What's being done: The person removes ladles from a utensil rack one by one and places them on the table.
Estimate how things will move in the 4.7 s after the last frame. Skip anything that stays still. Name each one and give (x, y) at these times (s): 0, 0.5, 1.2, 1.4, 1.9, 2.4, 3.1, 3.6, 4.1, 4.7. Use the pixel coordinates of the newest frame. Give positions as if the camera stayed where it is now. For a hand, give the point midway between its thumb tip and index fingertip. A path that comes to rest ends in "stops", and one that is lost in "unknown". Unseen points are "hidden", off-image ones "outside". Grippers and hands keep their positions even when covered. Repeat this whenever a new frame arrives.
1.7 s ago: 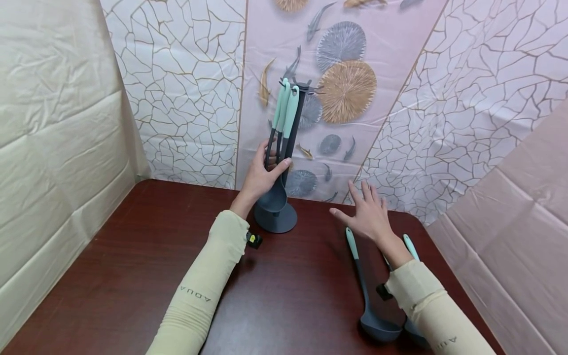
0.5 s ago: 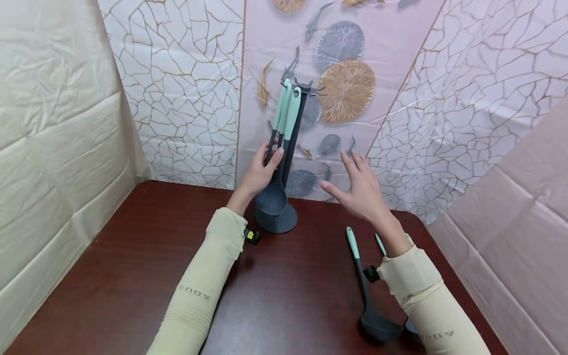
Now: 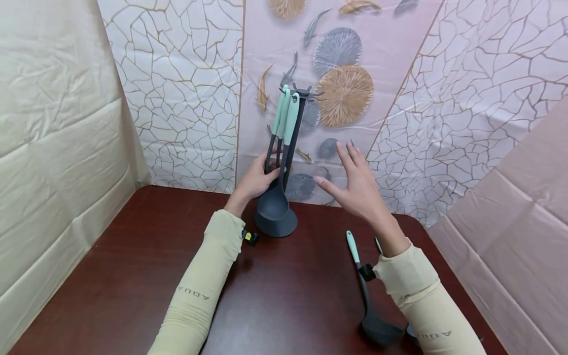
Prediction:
gray ladle with mint handle: (284, 158) (284, 158) (284, 158) (284, 158) (284, 158) (284, 158) (296, 156) (297, 156) stops
left hand: (290, 159) (293, 161) (291, 163) (291, 162) (289, 159) (289, 161) (289, 157) (287, 152) (287, 150) (287, 147)

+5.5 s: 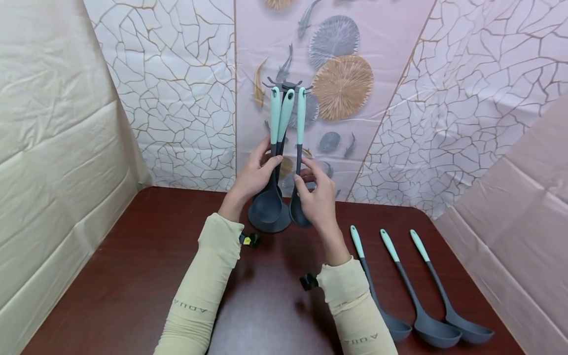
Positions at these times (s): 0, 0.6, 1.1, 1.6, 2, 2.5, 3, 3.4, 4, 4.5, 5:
gray ladle with mint handle: (299, 157) (301, 156) (304, 156) (307, 157) (311, 160) (315, 163) (318, 168) (328, 172) (335, 185) (332, 202) (336, 212)
right hand: (303, 166) (305, 164) (308, 163) (309, 164) (311, 168) (317, 164) (321, 168) (330, 171) (336, 183) (334, 199) (338, 211)

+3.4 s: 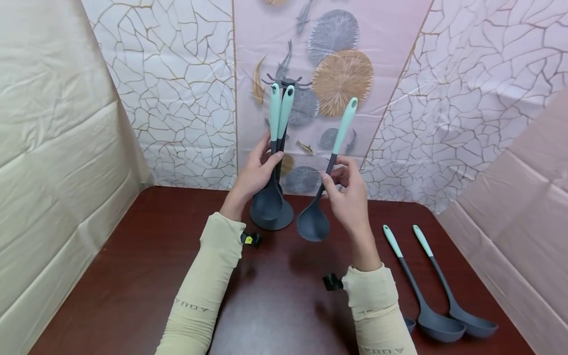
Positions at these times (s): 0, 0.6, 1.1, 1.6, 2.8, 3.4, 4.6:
gray ladle with mint handle: (329, 169) (336, 181) (333, 198) (338, 209) (334, 223) (339, 240) (338, 262)
right hand: (331, 167) (338, 180) (336, 196) (340, 207) (337, 221) (343, 234) (340, 251)

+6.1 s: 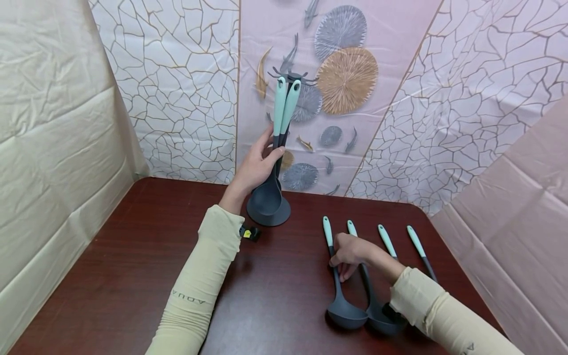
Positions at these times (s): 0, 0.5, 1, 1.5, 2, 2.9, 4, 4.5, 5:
left hand: (286, 134) (286, 134) (288, 135) (282, 131) (281, 130) (279, 129) (287, 147) (286, 147) (291, 150)
right hand: (335, 256) (336, 258) (334, 232) (331, 209) (334, 189) (326, 175) (316, 159) (316, 151) (317, 140)

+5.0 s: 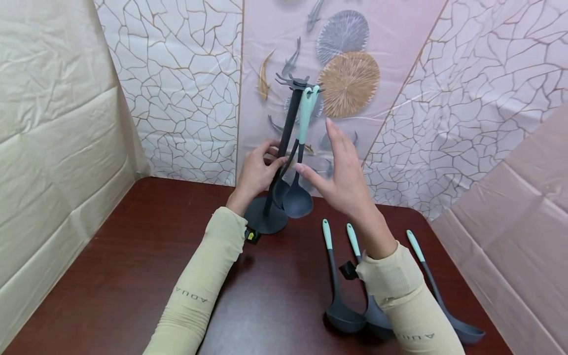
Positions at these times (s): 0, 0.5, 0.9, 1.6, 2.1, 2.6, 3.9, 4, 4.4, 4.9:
gray ladle with mint handle: (294, 151) (294, 151) (294, 151) (287, 151) (284, 151) (295, 153) (309, 144) (310, 143) (310, 145) (316, 142)
right hand: (318, 142) (326, 125) (326, 111) (316, 110) (308, 126) (314, 125) (323, 119) (324, 119) (328, 119) (333, 119)

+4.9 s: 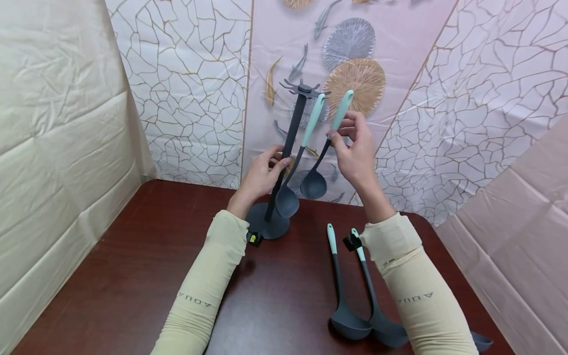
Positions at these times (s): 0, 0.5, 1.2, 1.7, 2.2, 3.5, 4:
gray ladle with mint handle: (326, 148) (331, 154) (327, 167) (324, 175) (319, 188) (313, 234) (312, 245)
right hand: (339, 124) (341, 127) (337, 138) (337, 141) (332, 149) (321, 192) (317, 204)

